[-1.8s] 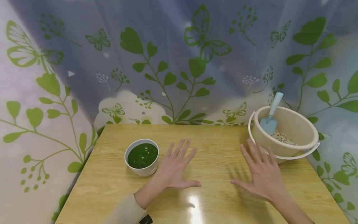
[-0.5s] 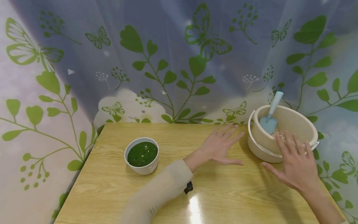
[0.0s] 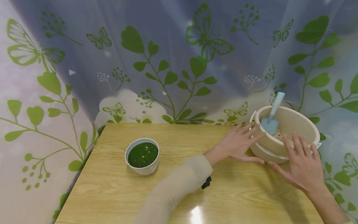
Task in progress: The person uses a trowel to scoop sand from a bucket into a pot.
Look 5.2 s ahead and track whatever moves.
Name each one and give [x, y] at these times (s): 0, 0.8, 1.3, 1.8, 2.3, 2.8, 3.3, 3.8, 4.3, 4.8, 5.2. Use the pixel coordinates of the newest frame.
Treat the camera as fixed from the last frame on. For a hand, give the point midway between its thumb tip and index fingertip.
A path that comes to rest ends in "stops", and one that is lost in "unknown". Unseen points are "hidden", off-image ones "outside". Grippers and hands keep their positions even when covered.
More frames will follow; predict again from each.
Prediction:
beige plastic bucket: [285, 134] [285, 134] [286, 134] [285, 134] [283, 135] [278, 135] [274, 137] [267, 137] [260, 137] [255, 137] [251, 137]
left hand: [259, 145] [265, 140] [265, 141] [265, 142] [263, 142] [259, 143] [254, 145] [249, 147] [242, 147] [237, 147] [233, 148]
right hand: [271, 148] [277, 141] [279, 138] [280, 137] [277, 137] [271, 140] [266, 141] [260, 142] [253, 143] [250, 143] [246, 144]

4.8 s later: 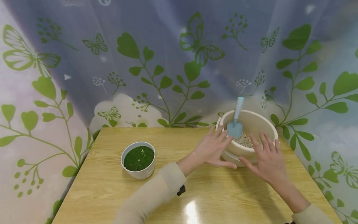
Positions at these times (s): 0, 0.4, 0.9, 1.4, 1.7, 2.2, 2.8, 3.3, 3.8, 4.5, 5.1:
beige plastic bucket: [247, 138] [244, 138] [238, 138] [232, 138] [228, 137] [221, 137] [215, 136] [210, 136] [205, 136] stops
left hand: [231, 149] [227, 149] [222, 149] [217, 149] [213, 148] [206, 148] [200, 148] [195, 148] [191, 148] [190, 142] [189, 134]
right hand: [243, 144] [239, 145] [233, 144] [227, 144] [223, 144] [216, 144] [210, 143] [204, 143] [200, 143] [201, 140] [202, 128]

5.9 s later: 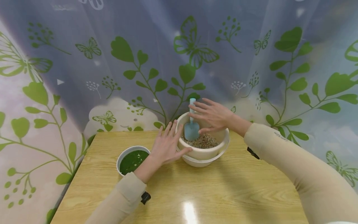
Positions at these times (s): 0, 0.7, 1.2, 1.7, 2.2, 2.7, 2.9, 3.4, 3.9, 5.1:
light blue trowel: [192, 125] [192, 126] [194, 127] [195, 128] [196, 129] [198, 129] [198, 130] [201, 132] [201, 133] [202, 127]
right hand: [193, 123] [190, 120] [193, 119] [196, 121] [199, 122] [202, 122] [202, 122] [202, 122] [203, 121] [205, 117]

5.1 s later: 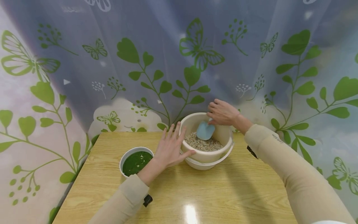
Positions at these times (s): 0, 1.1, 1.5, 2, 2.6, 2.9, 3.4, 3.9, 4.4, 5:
light blue trowel: [206, 129] [203, 136] [201, 140] [200, 143] [199, 143] [199, 143] [199, 143] [199, 143] [198, 141] [198, 139]
right hand: [209, 119] [207, 127] [206, 131] [205, 134] [203, 135] [201, 135] [202, 135] [203, 134] [205, 132] [209, 130]

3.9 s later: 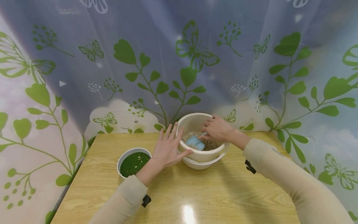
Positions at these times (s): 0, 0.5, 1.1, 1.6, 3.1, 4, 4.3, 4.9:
light blue trowel: [196, 142] [195, 140] [195, 139] [194, 138] [194, 135] stops
right hand: [200, 134] [202, 132] [206, 130] [205, 130] [207, 129] stops

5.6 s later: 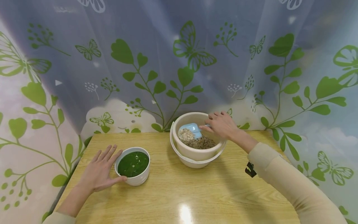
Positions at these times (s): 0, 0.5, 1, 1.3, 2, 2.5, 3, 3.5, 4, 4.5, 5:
light blue trowel: [191, 132] [186, 132] [177, 135] [171, 137] [158, 144] [150, 148] [144, 153] [141, 154] [138, 156] [135, 157] [134, 153]
right hand: [204, 127] [199, 127] [191, 129] [186, 130] [173, 136] [164, 138] [159, 141] [155, 142] [152, 144] [149, 145] [149, 142]

